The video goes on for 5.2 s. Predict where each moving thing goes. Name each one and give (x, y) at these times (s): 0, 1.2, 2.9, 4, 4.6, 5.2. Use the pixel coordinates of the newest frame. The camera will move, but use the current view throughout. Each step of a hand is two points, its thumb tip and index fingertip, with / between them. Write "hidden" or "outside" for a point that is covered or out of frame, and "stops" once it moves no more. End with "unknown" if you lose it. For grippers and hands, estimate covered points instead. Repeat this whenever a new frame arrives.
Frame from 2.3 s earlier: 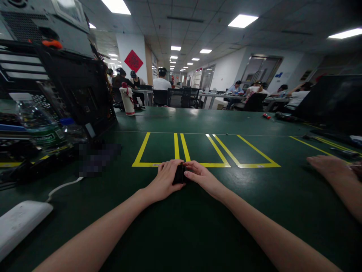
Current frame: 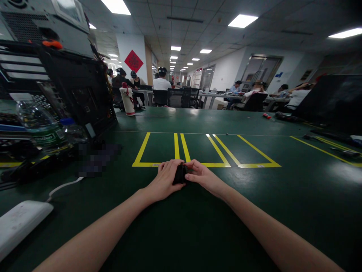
black computer mouse: (180, 174) (179, 174) (178, 177) (61, 264) (181, 180) (177, 180)
left hand: (184, 184)/(186, 164) (183, 184)/(188, 164) (181, 185)/(178, 164) (74, 268)/(73, 232) (188, 193)/(187, 166) (180, 193)/(184, 169)
right hand: (187, 178)/(185, 167) (187, 178)/(185, 168) (186, 190)/(182, 175) outside/(65, 245) (188, 179)/(186, 173) (183, 179)/(181, 172)

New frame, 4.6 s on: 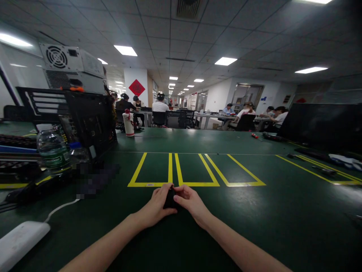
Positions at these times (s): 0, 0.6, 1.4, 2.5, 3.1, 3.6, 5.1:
left hand: (177, 211)/(176, 184) (169, 210)/(174, 187) stops
right hand: (176, 196)/(175, 191) (172, 197)/(171, 190) (172, 199)/(169, 193) stops

